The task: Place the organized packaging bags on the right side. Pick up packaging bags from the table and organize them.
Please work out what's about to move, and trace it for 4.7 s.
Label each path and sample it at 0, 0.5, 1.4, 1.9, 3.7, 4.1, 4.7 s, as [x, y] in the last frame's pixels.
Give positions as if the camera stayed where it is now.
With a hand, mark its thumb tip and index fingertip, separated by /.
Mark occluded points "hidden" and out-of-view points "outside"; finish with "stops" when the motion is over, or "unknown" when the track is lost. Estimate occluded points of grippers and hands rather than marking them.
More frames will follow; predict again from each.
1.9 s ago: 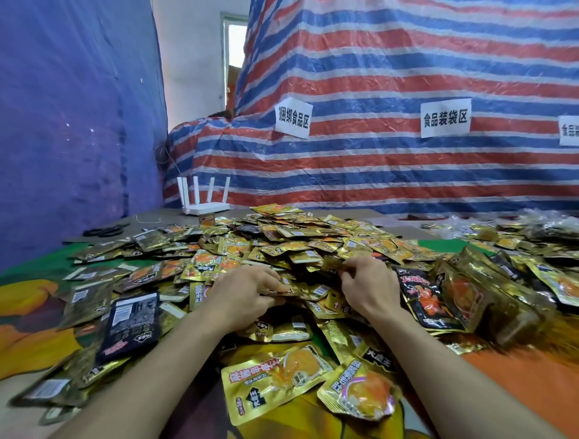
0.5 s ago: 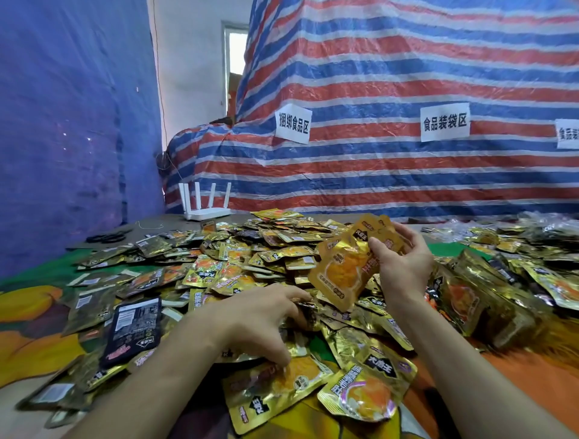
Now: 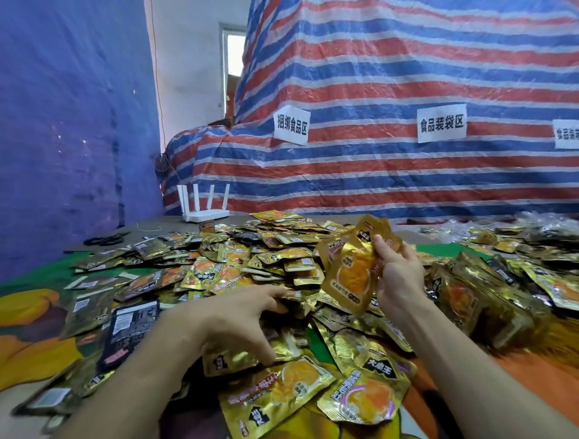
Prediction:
stack of gold snack packets: [356, 264] [368, 267] [326, 273] [303, 287] [321, 290] [321, 291] [284, 294]
right hand: [371, 236]/[378, 236] [385, 243]/[381, 251] [331, 252]/[317, 260] [307, 262]/[303, 250] [573, 349]/[573, 345] [565, 319]/[565, 319] [326, 275]/[324, 280]

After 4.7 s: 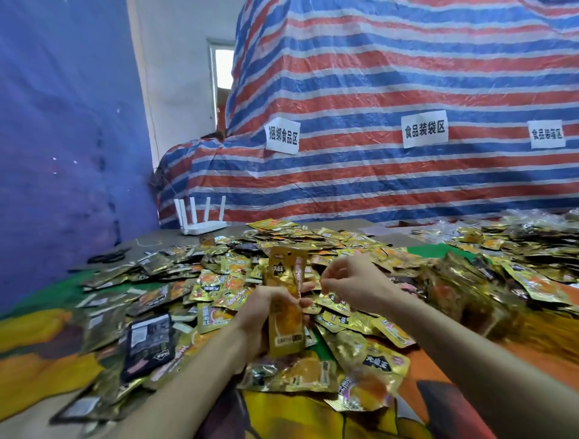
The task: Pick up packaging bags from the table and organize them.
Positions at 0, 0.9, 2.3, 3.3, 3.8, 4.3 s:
stack of gold snack packets: [286, 300] [278, 298] [270, 297] [279, 281] [282, 281] [291, 297]
left hand: [299, 305]/[317, 295] [286, 297]/[301, 292] [282, 289]/[299, 288] [284, 266]/[310, 275] [286, 269]/[311, 282] [301, 278]/[306, 286]
right hand: [322, 281]/[321, 285] [329, 270]/[322, 262] [315, 274]/[310, 250] [270, 303]/[286, 265] [274, 307]/[293, 273] [290, 282]/[286, 279]

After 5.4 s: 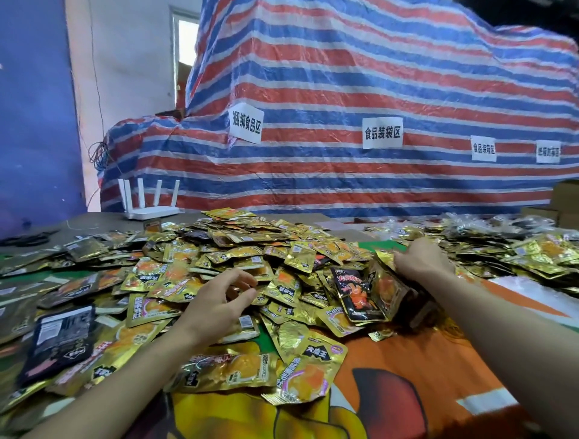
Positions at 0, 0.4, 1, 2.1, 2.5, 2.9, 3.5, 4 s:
stack of gold snack packets: [391, 261] [395, 263] [402, 266] stops
stack of gold snack packets with barcode: hidden hidden hidden [207, 249] [191, 262] [188, 275] [229, 291] [251, 275]
left hand: [255, 287]/[259, 284] [238, 288]/[242, 276] [197, 299]/[195, 275] [188, 235]/[191, 243] [167, 233]/[160, 230] [174, 228]/[169, 235] [221, 239]/[215, 251] [254, 274]/[250, 256]
right hand: [396, 255]/[407, 265] [353, 242]/[362, 233] [249, 304]/[248, 261] [274, 250]/[267, 245] [285, 241]/[289, 230] [294, 243]/[291, 246] [245, 248]/[233, 258] [257, 251]/[250, 248]

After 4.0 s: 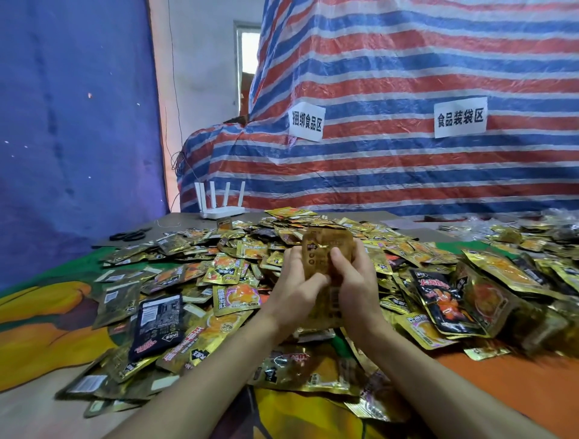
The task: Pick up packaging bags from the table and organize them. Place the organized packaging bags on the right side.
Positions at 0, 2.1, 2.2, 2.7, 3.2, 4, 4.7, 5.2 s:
stack of gold snack packets with barcode: [326, 274] [361, 304] [354, 297] [302, 293] [294, 296] [287, 297] [269, 272] [301, 275]
left hand: [329, 273]/[323, 254] [350, 319]/[380, 280] [345, 313]/[371, 268] [324, 292]/[328, 268] [313, 294]/[320, 289] [305, 288]/[317, 268] [259, 234]/[260, 257] [279, 245]/[304, 265]
right hand: [332, 249]/[324, 245] outside outside [345, 263]/[345, 272] [321, 270]/[321, 282] [349, 264]/[333, 248] [276, 308]/[283, 262] [283, 288]/[297, 258]

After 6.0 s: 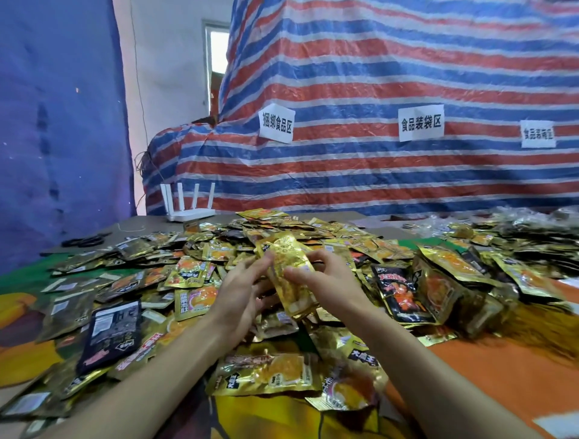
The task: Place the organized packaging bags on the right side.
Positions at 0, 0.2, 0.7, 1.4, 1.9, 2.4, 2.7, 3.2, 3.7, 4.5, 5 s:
stack of gold snack packets with barcode: [289, 272] [335, 258] [405, 261] [416, 270] stops
stack of gold and black snack packets: hidden hidden hidden [304, 277] [314, 253] [331, 246] [327, 254] [325, 255] [322, 254] [267, 261] [273, 276]
left hand: [274, 256]/[279, 259] [288, 268]/[282, 255] [269, 266]/[273, 259] [266, 337]/[255, 290] [241, 314]/[249, 297] [255, 264]/[253, 265] [238, 257]/[252, 240] [252, 318]/[242, 315] [251, 237]/[252, 216] [268, 260]/[264, 257] [291, 291]/[287, 277]
right hand: [286, 269]/[295, 263] [333, 256]/[347, 247] [407, 259]/[428, 256] [317, 296]/[317, 283] [321, 264]/[322, 265] [338, 245]/[333, 248] [337, 244]/[324, 256] [335, 244]/[322, 255] [332, 245]/[318, 257] [272, 274]/[266, 256] [284, 296]/[265, 265]

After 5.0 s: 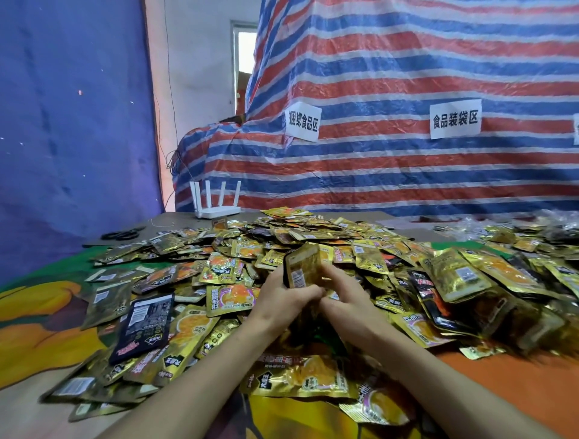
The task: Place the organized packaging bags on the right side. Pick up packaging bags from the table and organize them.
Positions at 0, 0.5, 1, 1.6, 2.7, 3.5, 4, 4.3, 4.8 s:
stack of gold and black snack packets: [304, 276] [315, 275] [345, 301] [330, 295] [305, 288] [283, 289] [297, 299] [263, 270] [271, 267]
left hand: [324, 292]/[318, 277] [329, 291]/[338, 267] [346, 320]/[368, 286] [336, 311]/[351, 281] [323, 289]/[330, 262] [296, 279]/[315, 263] [311, 297]/[326, 287] [280, 252]/[283, 258] [277, 240]/[294, 250]
right hand: [315, 296]/[297, 264] [340, 280]/[331, 260] outside outside [373, 269]/[374, 263] [344, 267]/[341, 275] [335, 271]/[327, 249] [299, 285]/[304, 263] [272, 304]/[285, 256]

